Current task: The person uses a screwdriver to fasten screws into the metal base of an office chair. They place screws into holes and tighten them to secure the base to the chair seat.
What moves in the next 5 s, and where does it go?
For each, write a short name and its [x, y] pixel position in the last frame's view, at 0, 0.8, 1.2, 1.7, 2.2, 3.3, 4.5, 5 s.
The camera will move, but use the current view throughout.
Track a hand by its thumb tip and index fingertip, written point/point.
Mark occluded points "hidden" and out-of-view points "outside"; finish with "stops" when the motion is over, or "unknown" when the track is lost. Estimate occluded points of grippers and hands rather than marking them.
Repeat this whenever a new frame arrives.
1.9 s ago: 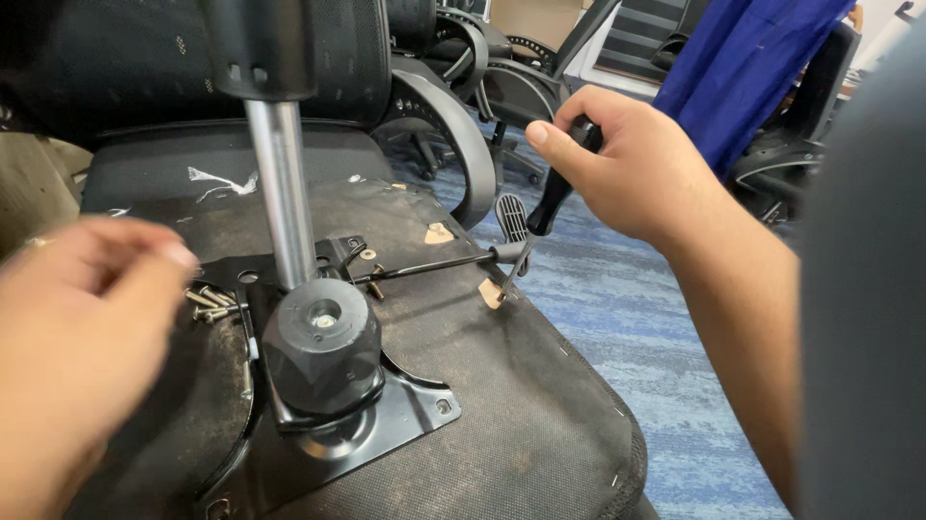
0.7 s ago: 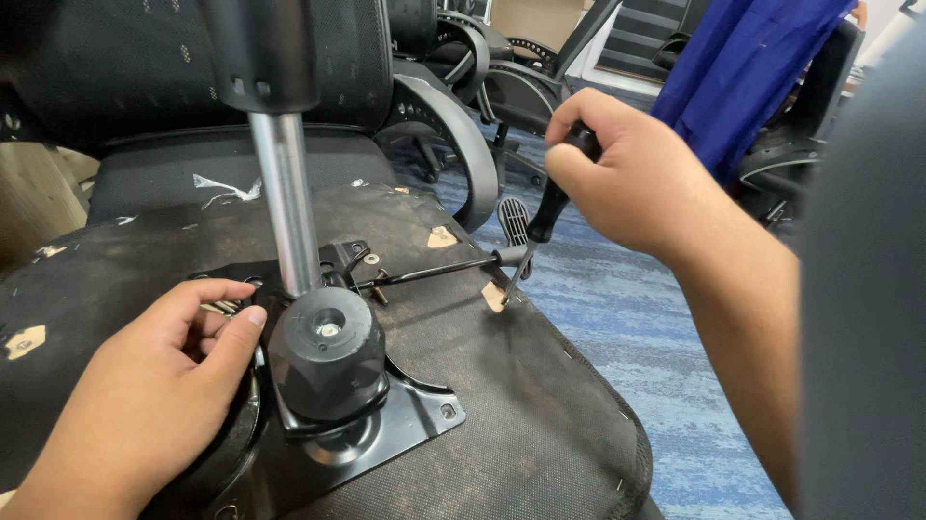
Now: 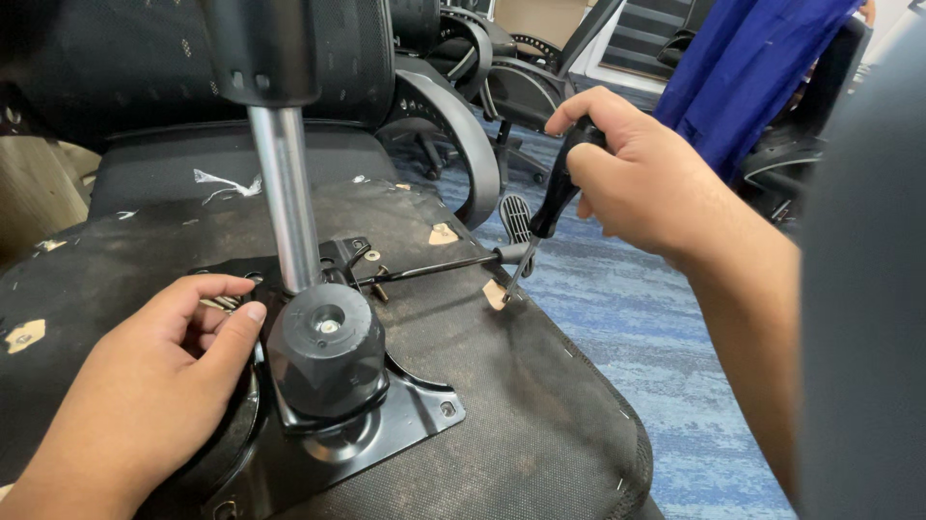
black-handled screwdriver: [553, 202] [556, 209] [560, 213] [561, 211] [559, 183] [444, 209] [389, 214] [355, 220]
left hand: [257, 317]/[247, 302] [252, 319]/[246, 304] [254, 320]/[246, 304] [255, 318]/[247, 303] [254, 320]/[247, 305] [140, 349]/[11, 314] [150, 385]/[111, 353] [151, 385]/[111, 352]
right hand: [573, 157]/[554, 136] [570, 156]/[562, 154] [572, 155]/[568, 154] [577, 161]/[571, 166] [577, 116]/[574, 131] [486, 179]/[486, 179] [415, 177]/[419, 170] [375, 192]/[383, 187]

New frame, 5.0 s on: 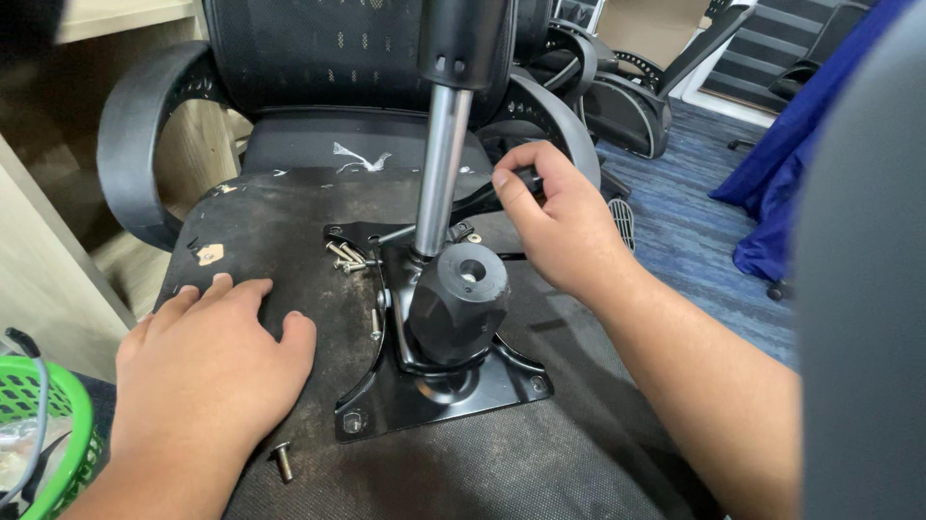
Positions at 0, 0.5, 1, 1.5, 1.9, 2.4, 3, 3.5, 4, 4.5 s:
left hand: [289, 317]/[255, 285] [292, 319]/[258, 287] [292, 319]/[258, 286] [312, 291]/[291, 262] [403, 230]/[404, 218] [425, 220]/[434, 239] stops
right hand: [499, 179]/[504, 176] [487, 185]/[495, 175] [495, 171]/[513, 162] [499, 175]/[504, 146] [497, 176]/[501, 161] [511, 164]/[511, 154] [504, 161]/[505, 154] [512, 151]/[502, 161] stops

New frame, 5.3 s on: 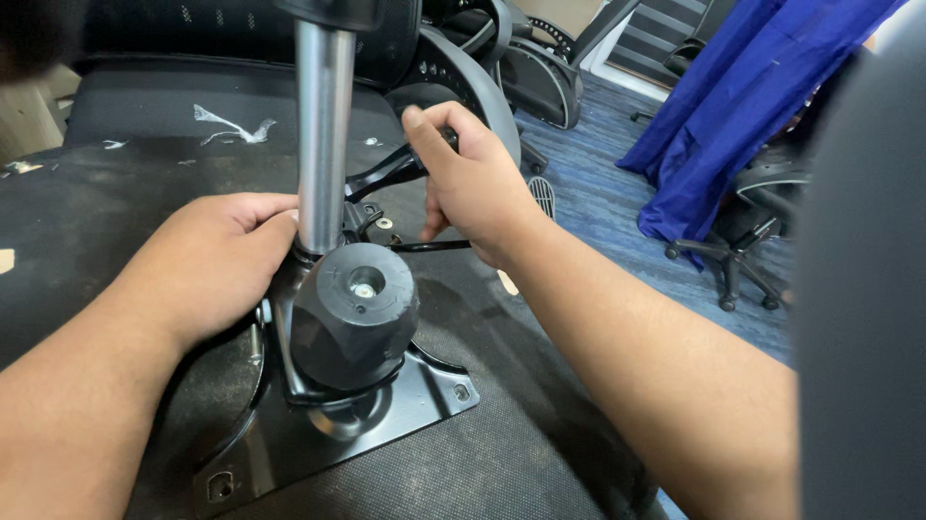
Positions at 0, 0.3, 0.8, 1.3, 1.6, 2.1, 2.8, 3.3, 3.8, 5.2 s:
right hand: [409, 124]/[409, 136] [414, 136]/[411, 125] [409, 126]/[404, 133] [418, 131]/[408, 133] [408, 129]/[403, 136] [413, 137]/[409, 134] [413, 136]/[410, 135] [420, 141]/[414, 132] [418, 137]/[410, 130] [421, 147]/[419, 152]

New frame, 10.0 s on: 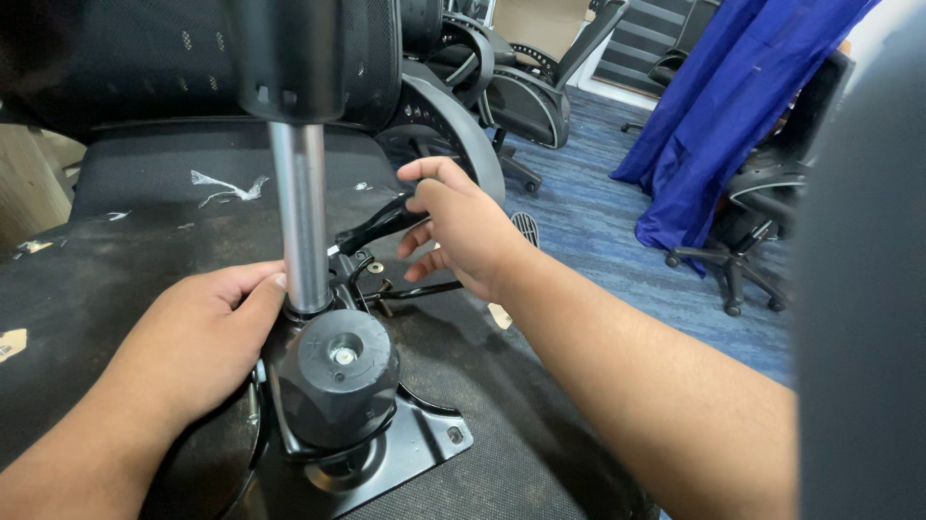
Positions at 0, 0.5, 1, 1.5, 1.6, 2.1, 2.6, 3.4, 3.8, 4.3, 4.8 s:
black-handled screwdriver: [363, 233] [362, 236] [363, 239] [362, 232] [361, 232] [357, 226] [358, 225] [353, 226] [349, 225] [379, 180] [376, 191]
left hand: [285, 277]/[311, 277] [284, 280]/[312, 284] [286, 278]/[310, 282] [278, 279]/[309, 287] [281, 276]/[307, 288] [280, 274]/[308, 285] [286, 288]/[324, 260] [311, 253]/[337, 249] [248, 235]/[302, 266] [137, 264]/[118, 244] [152, 287]/[151, 274]
right hand: [411, 190]/[397, 185] [403, 191]/[397, 197] [402, 181]/[399, 196] [393, 183]/[395, 193] [390, 176]/[394, 196] [395, 196]/[396, 187] [386, 193]/[397, 190] [370, 186]/[386, 192] [377, 207]/[382, 174] [407, 174]/[425, 143] [409, 178]/[429, 142]

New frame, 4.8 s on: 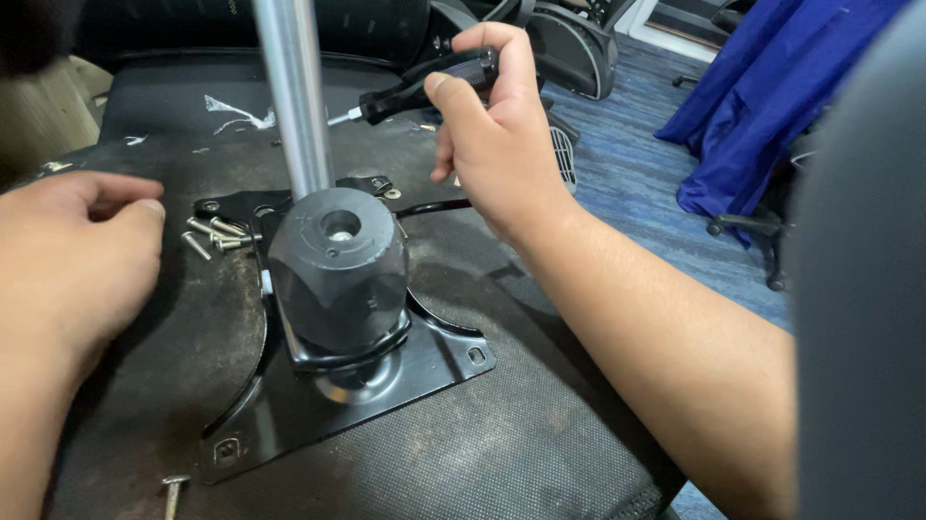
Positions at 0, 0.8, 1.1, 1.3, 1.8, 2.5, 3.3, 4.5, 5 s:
black-handled screwdriver: [394, 100] [395, 94] [395, 97] [396, 95] [394, 97] [407, 92] [438, 104] [448, 127] [507, 89]
small silver screw: [195, 246] [177, 243] [187, 241] [173, 236] [157, 237] [174, 414] outside hidden outside
left hand: [158, 204]/[159, 193] [202, 263]/[179, 220] [187, 255]/[187, 237] [182, 245]/[181, 230] [190, 220]/[179, 212] [216, 288]/[218, 298] [167, 360]/[205, 350] [233, 425]/[223, 408] [225, 439]/[212, 425]
right hand: [431, 83]/[455, 43] [441, 75]/[462, 34] [439, 77]/[463, 36] [441, 73]/[464, 34] [439, 75]/[463, 38] [466, 63]/[491, 38] [495, 79]/[527, 47] [497, 96]/[522, 68] [584, 49]/[636, 6]

